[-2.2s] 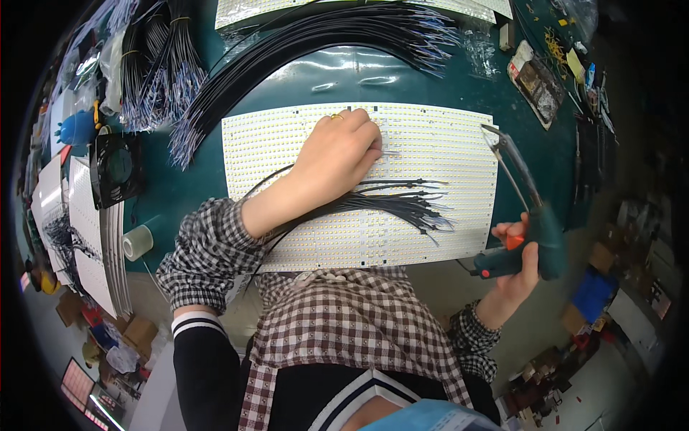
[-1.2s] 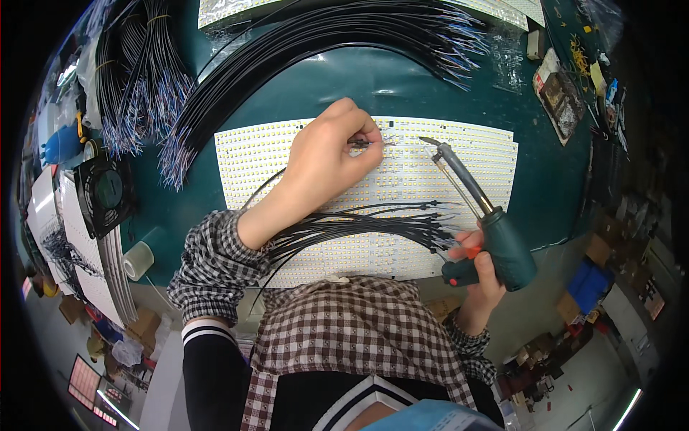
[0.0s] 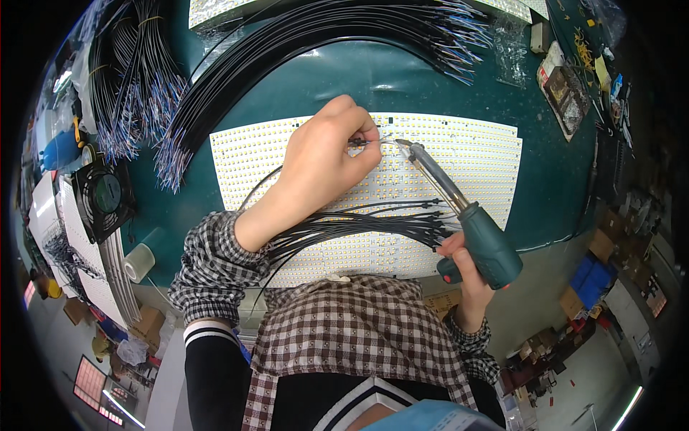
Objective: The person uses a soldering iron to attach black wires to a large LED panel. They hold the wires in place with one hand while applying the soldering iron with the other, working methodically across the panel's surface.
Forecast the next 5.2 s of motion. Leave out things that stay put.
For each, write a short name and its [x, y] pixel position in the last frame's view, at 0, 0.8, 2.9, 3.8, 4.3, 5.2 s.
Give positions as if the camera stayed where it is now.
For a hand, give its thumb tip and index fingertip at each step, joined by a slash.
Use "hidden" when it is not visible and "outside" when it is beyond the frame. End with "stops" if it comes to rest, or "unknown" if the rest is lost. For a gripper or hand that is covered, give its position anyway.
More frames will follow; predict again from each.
green soldering gun: [474, 221] [472, 220] [481, 221] [491, 219] [481, 221] [478, 222]
black wire: [274, 170] [274, 169] hidden [279, 160] [280, 156] hidden
right hand: [449, 246]/[452, 242] [447, 248]/[450, 241] [458, 250]/[455, 247] [469, 249]/[470, 221] [456, 251]/[455, 245] [449, 249]/[450, 249]

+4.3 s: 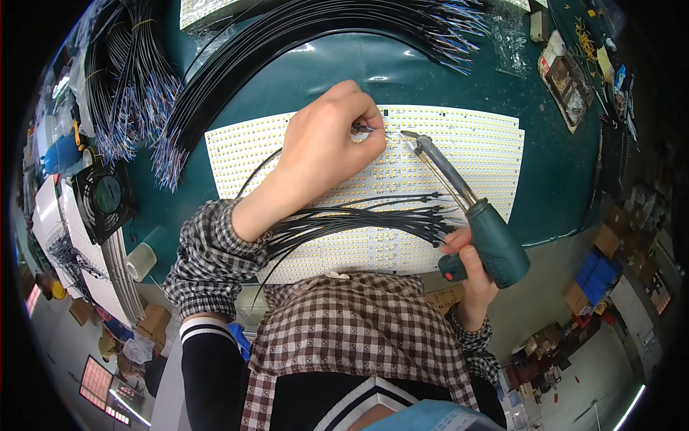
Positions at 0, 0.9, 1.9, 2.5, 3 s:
green soldering gun: [482, 215] [479, 217] [520, 230] [532, 236] [529, 233]
black wire: [361, 199] [361, 199] [394, 191] [277, 214] [279, 178]
right hand: [457, 246]/[455, 240] [450, 245]/[451, 244] [507, 258]/[501, 218] [518, 265]/[513, 221] [515, 263]/[508, 219]

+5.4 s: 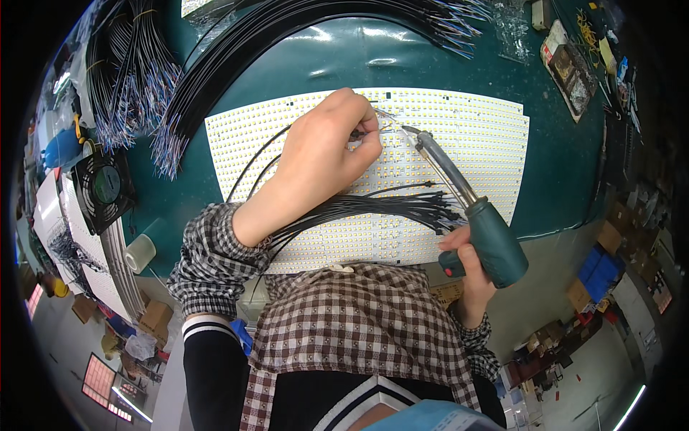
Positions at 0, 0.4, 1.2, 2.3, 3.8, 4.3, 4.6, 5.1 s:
green soldering gun: [481, 214] [486, 212] [479, 215] [486, 214] [532, 228] [506, 225] [493, 229] [475, 225]
black wire: [371, 193] [371, 193] [371, 193] [371, 193] [281, 177] [275, 180] [274, 174] [275, 173]
left hand: [369, 136]/[364, 130] [369, 135]/[365, 129] [377, 134]/[371, 126] [376, 134]/[371, 126] [387, 144]/[386, 138] [373, 148]/[370, 141] stops
right hand: [451, 242]/[453, 241] [458, 241]/[463, 219] [454, 242]/[454, 242] [461, 242]/[458, 241] [517, 256]/[512, 213] [489, 256]/[485, 216] [468, 257]/[465, 241] [447, 251]/[449, 248]

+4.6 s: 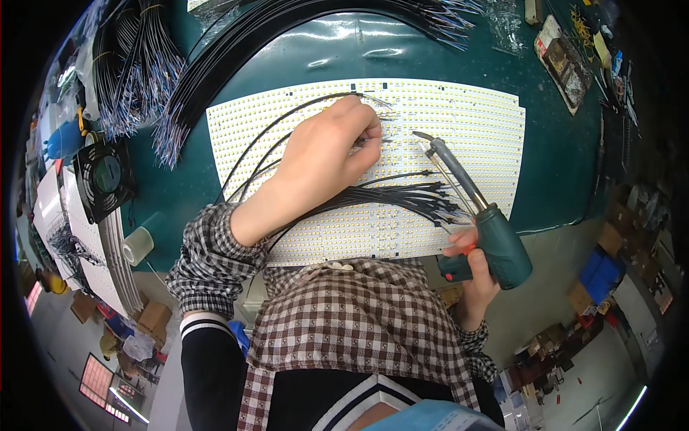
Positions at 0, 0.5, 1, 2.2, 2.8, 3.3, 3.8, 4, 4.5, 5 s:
green soldering gun: [492, 221] [474, 218] [469, 216] [488, 216] [476, 218] [472, 215] [479, 215] [483, 215] [513, 220] [518, 225]
left hand: [373, 141]/[370, 134] [370, 141]/[370, 131] [372, 143]/[369, 136] [378, 140]/[376, 132] [379, 138]/[376, 133] [378, 136]/[375, 131] [378, 136]/[375, 131] [379, 136]/[376, 131] [378, 195]/[377, 184] [377, 183]/[370, 175]
right hand: [468, 250]/[464, 234] [446, 245]/[448, 241] [443, 242]/[446, 238] [463, 245]/[463, 225] [450, 244]/[450, 241] [445, 242]/[446, 238] [451, 242]/[450, 241] [456, 242]/[454, 240] [495, 247]/[495, 211] [500, 251]/[499, 213]

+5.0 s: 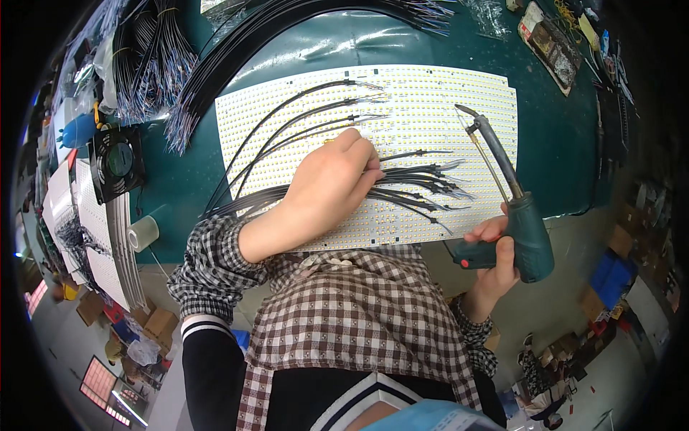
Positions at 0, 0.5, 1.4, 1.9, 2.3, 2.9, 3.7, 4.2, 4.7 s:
green soldering gun: [523, 210] [529, 211] [508, 211] [494, 219] [483, 219] [478, 219] [471, 216] [478, 213] [488, 214]
black wire: [385, 158] [353, 141] [264, 159] [273, 161] stops
left hand: [376, 173]/[369, 165] [338, 148]/[334, 144] [363, 135]/[359, 131] [368, 139]/[367, 131] [368, 140]/[368, 133] [365, 139]/[367, 132] [365, 139]/[367, 132] [365, 139]/[367, 132] [374, 140]/[374, 134]
right hand: [506, 237]/[504, 201] [510, 243]/[508, 201] [490, 244]/[485, 206] [474, 248]/[470, 219] [460, 249]/[458, 236] [452, 247]/[452, 241] [443, 244]/[445, 240] [452, 244]/[451, 237] [461, 242]/[463, 218]

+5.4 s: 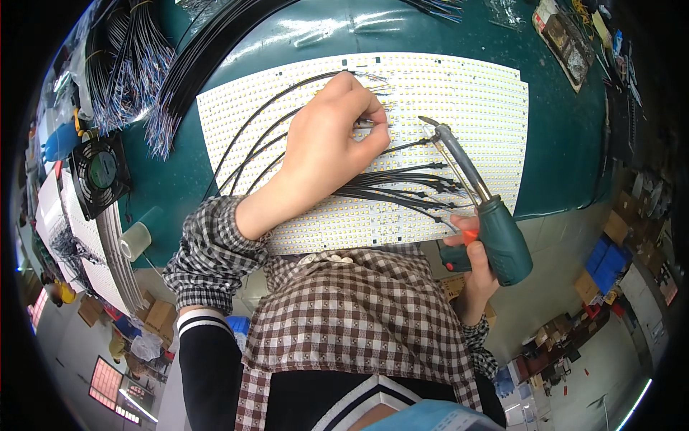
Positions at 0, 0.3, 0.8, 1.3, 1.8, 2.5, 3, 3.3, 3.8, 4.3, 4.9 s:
green soldering gun: [493, 213] [490, 213] [495, 215] [498, 216] [497, 216] [487, 218] [474, 212] [472, 210] [479, 211] [519, 226] [538, 222]
black wire: [276, 161] [276, 160] [270, 163] [266, 164] [268, 156] [277, 148] [277, 148] [277, 148] [276, 147] hidden hidden
left hand: [379, 127]/[373, 122] [378, 126]/[372, 120] [374, 132]/[369, 123] [376, 124]/[370, 116] [370, 121]/[381, 111] [378, 126]/[376, 120] [379, 125]/[377, 118] [381, 125]/[378, 117] [379, 124]/[376, 117] [374, 164]/[388, 134] [370, 165]/[365, 157]
right hand: [466, 241]/[470, 214] [463, 242]/[465, 216] [469, 243]/[469, 216] [472, 243]/[472, 217] [472, 243]/[472, 217] [460, 246]/[461, 223] [441, 240]/[448, 230] [441, 238]/[447, 227] [449, 239]/[449, 231] [488, 243]/[487, 228] [519, 242]/[509, 215]

